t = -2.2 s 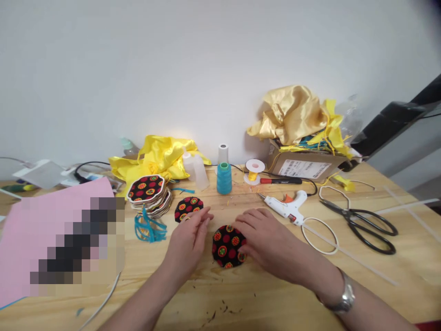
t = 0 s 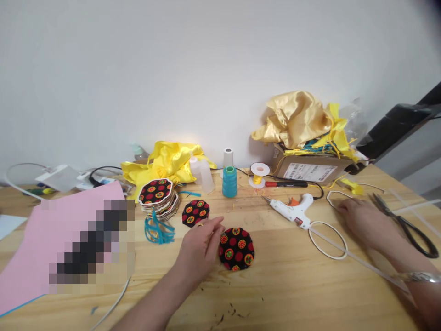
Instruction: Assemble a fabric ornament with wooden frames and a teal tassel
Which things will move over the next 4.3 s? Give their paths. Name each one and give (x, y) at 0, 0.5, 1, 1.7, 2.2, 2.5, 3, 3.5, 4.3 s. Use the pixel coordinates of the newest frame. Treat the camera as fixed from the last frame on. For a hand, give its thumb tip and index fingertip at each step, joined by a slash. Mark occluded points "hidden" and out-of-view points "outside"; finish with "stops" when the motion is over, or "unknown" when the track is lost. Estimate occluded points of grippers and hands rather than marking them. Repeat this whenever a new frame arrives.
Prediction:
scalloped wooden frame: (340, 200) (304, 216) (248, 241) (228, 225) (221, 219) (235, 233) (238, 239) (244, 226) (241, 228)
white hot glue gun: (294, 211) (294, 211) (294, 211) (292, 212) (296, 199) (294, 205) stops
black patterned fabric piece: (196, 212) (196, 212) (196, 212) (196, 212) (196, 212) (196, 212) (196, 212) (202, 208) (209, 207)
left hand: (220, 228)/(225, 218) (221, 224)/(228, 220) (235, 233)/(235, 234) (215, 217)/(214, 217) (210, 215)/(209, 214) (223, 223)/(222, 222) (224, 226)/(228, 226) (201, 214)/(204, 214) (225, 225)/(225, 216)
right hand: (342, 207)/(340, 213) (301, 231)/(298, 240) (271, 266)/(254, 252) (299, 220)/(304, 205) (303, 210)/(308, 201) (276, 217)/(274, 210) (237, 269)/(232, 214) (239, 252)/(239, 207) (237, 257)/(238, 203)

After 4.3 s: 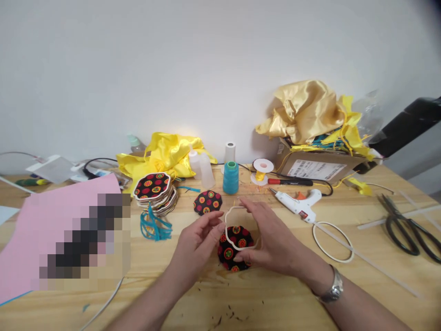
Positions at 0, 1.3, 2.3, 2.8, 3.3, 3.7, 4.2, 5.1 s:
scalloped wooden frame: (243, 228) (238, 244) stops
left hand: (225, 224)/(225, 214) (230, 264)/(234, 226) (227, 263)/(225, 236) (228, 267)/(225, 236) (235, 266)/(231, 229) (234, 266)/(232, 231) (235, 267)/(231, 226) (233, 269)/(232, 231)
right hand: (237, 258)/(239, 201) (250, 261)/(241, 228) (250, 257)/(237, 229) (250, 260)/(238, 230) (250, 259)/(235, 230) (249, 259)/(238, 232) (250, 265)/(236, 222) (251, 266)/(237, 229)

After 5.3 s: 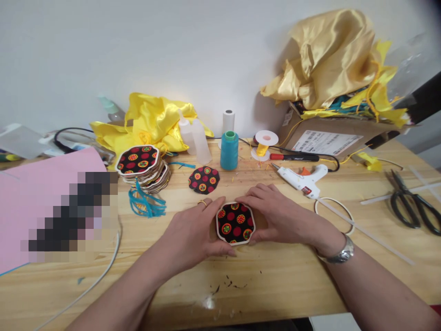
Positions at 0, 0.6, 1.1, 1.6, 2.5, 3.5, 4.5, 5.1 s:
scalloped wooden frame: (236, 223) (235, 222) (235, 222) (237, 229) (262, 228) (259, 224) (263, 226) (263, 228)
left hand: (234, 249)/(227, 201) (211, 204)/(215, 195) (214, 206)/(220, 199) (224, 206)/(224, 210) (239, 218)/(235, 226) (236, 215)/(232, 223) (240, 218)/(236, 226) (241, 218)/(237, 226)
right hand: (248, 241)/(235, 205) (248, 239)/(235, 202) (247, 240)/(234, 203) (248, 227)/(236, 201) (234, 214)/(235, 224) (242, 203)/(240, 213) (238, 210)/(240, 220) (239, 208)/(241, 222)

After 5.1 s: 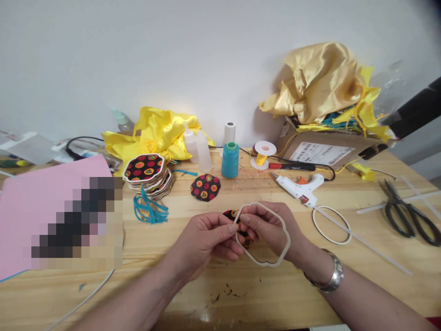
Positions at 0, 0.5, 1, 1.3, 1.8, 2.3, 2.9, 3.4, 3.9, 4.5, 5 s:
scalloped wooden frame: (263, 234) (264, 234) (266, 238) (260, 229) (262, 234) (264, 240) (254, 241) (240, 242) (240, 236) (243, 238) (240, 224)
left hand: (241, 224)/(238, 233) (242, 225)/(238, 234) (244, 226)/(240, 236) (239, 222)/(236, 232) (241, 225)/(237, 234) (243, 228)/(239, 238) (240, 229)/(236, 237) (233, 226)/(229, 232) (227, 213)/(227, 216) (235, 220)/(236, 223) (227, 212)/(227, 215)
right hand: (240, 215)/(241, 229) (241, 220)/(246, 233) (244, 224)/(246, 231) (239, 217)/(241, 228) (239, 219)/(244, 229) (243, 225)/(245, 233) (244, 223)/(247, 234) (257, 204)/(262, 215) (270, 185)/(261, 190) (245, 211)/(249, 221) (263, 184)/(260, 205)

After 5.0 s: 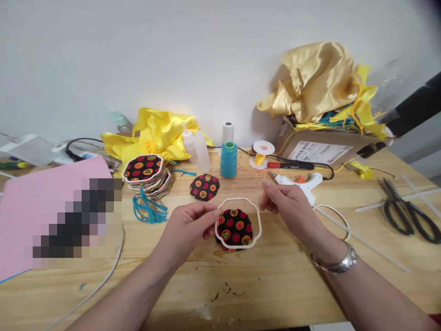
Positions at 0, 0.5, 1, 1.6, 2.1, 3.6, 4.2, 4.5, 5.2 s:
scalloped wooden frame: (238, 223) (235, 224) (235, 228) (234, 229) (236, 215) (210, 213) (208, 214) (211, 214) (217, 219)
black patterned fabric piece: (204, 187) (204, 187) (204, 187) (204, 187) (203, 191) (210, 202) (207, 199) (208, 201) (217, 202)
round wooden ring: (331, 223) (331, 223) (331, 223) (331, 223) (331, 223) hidden (326, 225) (267, 223) (221, 206)
left hand: (225, 211)/(225, 214) (223, 211)/(224, 216) (231, 248)/(224, 199) (232, 241)/(227, 203) (202, 198)/(204, 199) (207, 200)/(213, 194) (204, 198)/(211, 193) (207, 199)/(213, 194) (213, 197)/(222, 194)
right hand: (260, 183)/(258, 204) (243, 256)/(232, 201) (244, 257)/(232, 211) (243, 256)/(231, 212) (238, 238)/(238, 200) unknown

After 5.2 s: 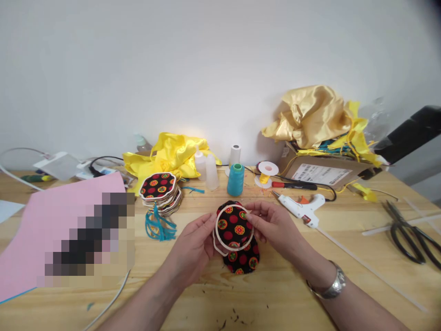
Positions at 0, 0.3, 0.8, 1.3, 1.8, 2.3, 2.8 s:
scalloped wooden frame: (227, 238) (228, 240) (229, 243) (230, 246) (227, 250) (217, 237) (218, 238)
black patterned fabric piece: (233, 223) (235, 226) (234, 231) (235, 235) (230, 235) (220, 222) (221, 224)
round wooden ring: (234, 227) (235, 229) (235, 235) (237, 245) (233, 254) (219, 232) (221, 233)
gold satin cloth: (309, 117) (309, 117) (309, 117) (309, 117) (309, 117) (295, 120) (345, 68)
left hand: (224, 216)/(232, 213) (225, 218)/(232, 215) (223, 217)/(232, 216) (229, 230)/(233, 220) (229, 229)/(228, 230) (219, 219)/(222, 218) (221, 221)/(223, 223)
right hand: (243, 212)/(241, 210) (243, 217)/(241, 219) (242, 221)/(243, 225) (237, 231)/(230, 215) (247, 222)/(243, 214) (309, 120)/(324, 103) (381, 46)/(383, 54)

